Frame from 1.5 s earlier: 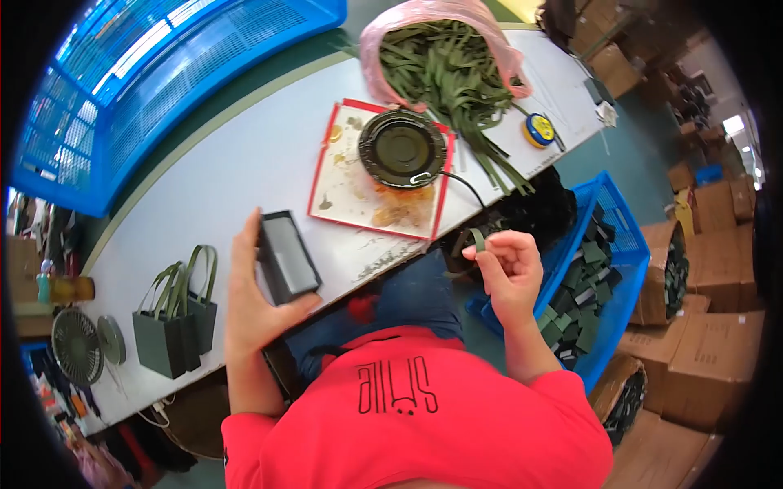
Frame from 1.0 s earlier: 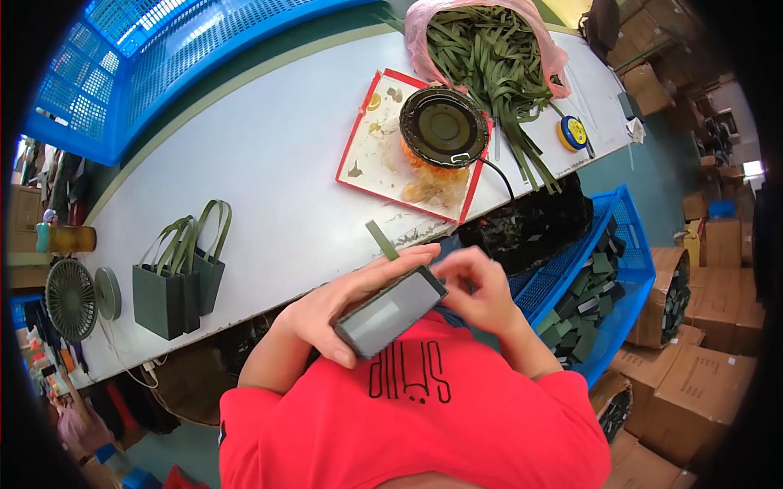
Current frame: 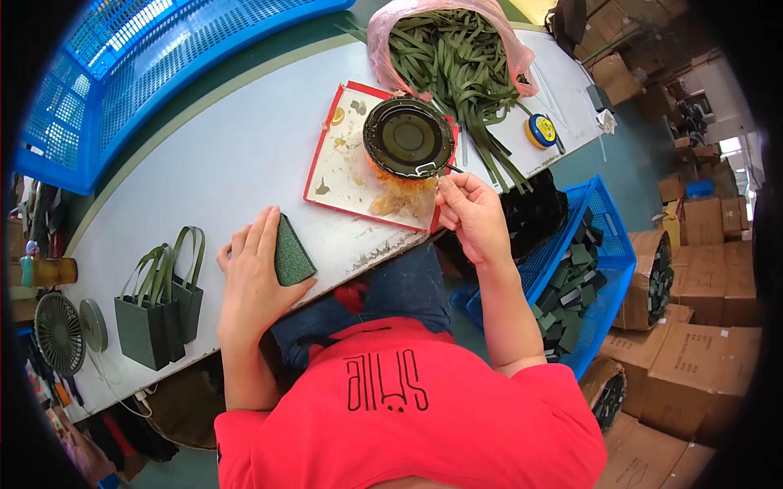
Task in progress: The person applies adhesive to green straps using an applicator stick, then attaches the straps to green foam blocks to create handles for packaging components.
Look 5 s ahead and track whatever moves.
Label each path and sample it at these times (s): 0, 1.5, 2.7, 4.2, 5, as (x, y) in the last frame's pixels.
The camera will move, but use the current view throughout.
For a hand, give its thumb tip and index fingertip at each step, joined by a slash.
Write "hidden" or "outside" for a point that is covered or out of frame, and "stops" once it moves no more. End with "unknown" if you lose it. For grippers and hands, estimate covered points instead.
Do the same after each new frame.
dark green open box: (290, 254) (313, 275) (315, 260) (318, 275) (326, 290)
green ribbon strap: (439, 196) (344, 293) (357, 275) (383, 255) (363, 317)
left hand: (302, 282)/(274, 209) (325, 312)/(319, 220) (328, 296)/(312, 210) (327, 312)/(319, 230) (336, 329)/(330, 239)
right hand: (446, 178)/(440, 182) (345, 294)/(356, 299) (354, 303)/(344, 313) (437, 171)/(437, 182) (365, 265)/(371, 271)

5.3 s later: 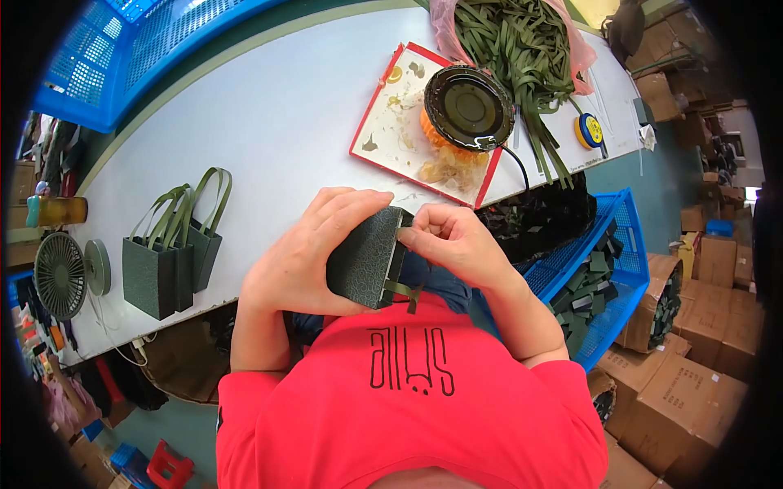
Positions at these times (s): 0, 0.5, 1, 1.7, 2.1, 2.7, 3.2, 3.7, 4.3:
dark green open box: (368, 257) (375, 263) (354, 249) (355, 239) (283, 213) (262, 182) (301, 196) stops
green ribbon strap: (409, 293) (407, 283) (403, 246) (390, 211) (329, 149) (315, 177) (304, 202) stops
green ribbon strap: hidden hidden hidden hidden hidden (556, 164) (593, 166) (484, 230) (507, 208)
left hand: (369, 292)/(390, 199) (369, 290)/(396, 210) (359, 287)/(371, 193) (362, 274)/(368, 189) (284, 191)/(259, 161) (272, 208)/(256, 219) (311, 233)/(309, 173) stops
right hand: (402, 235)/(413, 247) (400, 237)/(416, 254) (434, 212)/(433, 203) (388, 260)/(391, 260) (555, 171)/(555, 170) (580, 178)/(567, 185) (626, 200)/(629, 203) (500, 182)/(490, 169) (510, 179)/(486, 183)

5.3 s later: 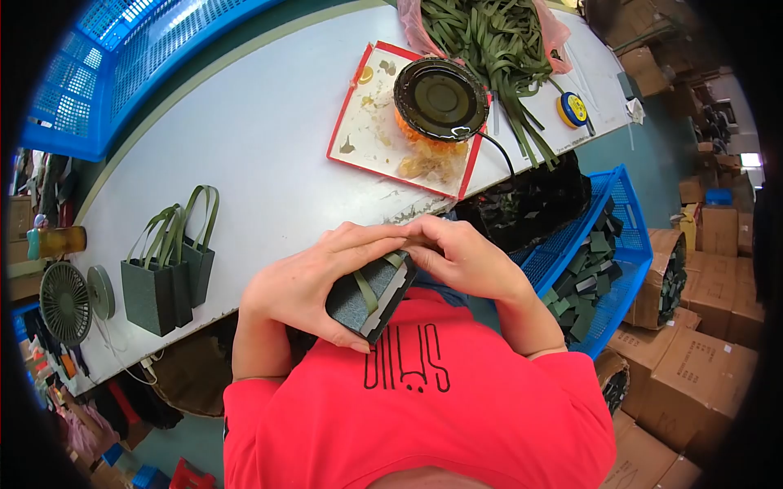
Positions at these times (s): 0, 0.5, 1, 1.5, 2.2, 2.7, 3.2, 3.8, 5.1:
dark green open box: (371, 297) (316, 213) (310, 212) (310, 212) (338, 236) (351, 245) (340, 220) (301, 225) (337, 228)
green ribbon strap: (367, 291) (317, 214) (312, 217) (311, 217) (334, 240) (348, 248) (335, 228) (294, 232) (332, 234)
green ribbon strap: (410, 240) (456, 177) (457, 182) (456, 188) (364, 257) (374, 254) (380, 238) (405, 210) (422, 224)
left hand: (358, 354)/(404, 241) (332, 246)/(306, 167) (321, 245)/(296, 167) (321, 245)/(297, 167) (350, 278)/(346, 179) (353, 274)/(357, 189) (362, 258)/(341, 160) (320, 266)/(293, 174) (350, 270)/(338, 178)
right hand: (407, 249)/(407, 243) (460, 163)/(452, 173) (459, 138)/(452, 152) (461, 142)/(459, 156) (363, 260)/(376, 269) (362, 261)/(376, 271) (374, 257)/(361, 267) (492, 174)/(476, 163) (466, 137)/(467, 149)

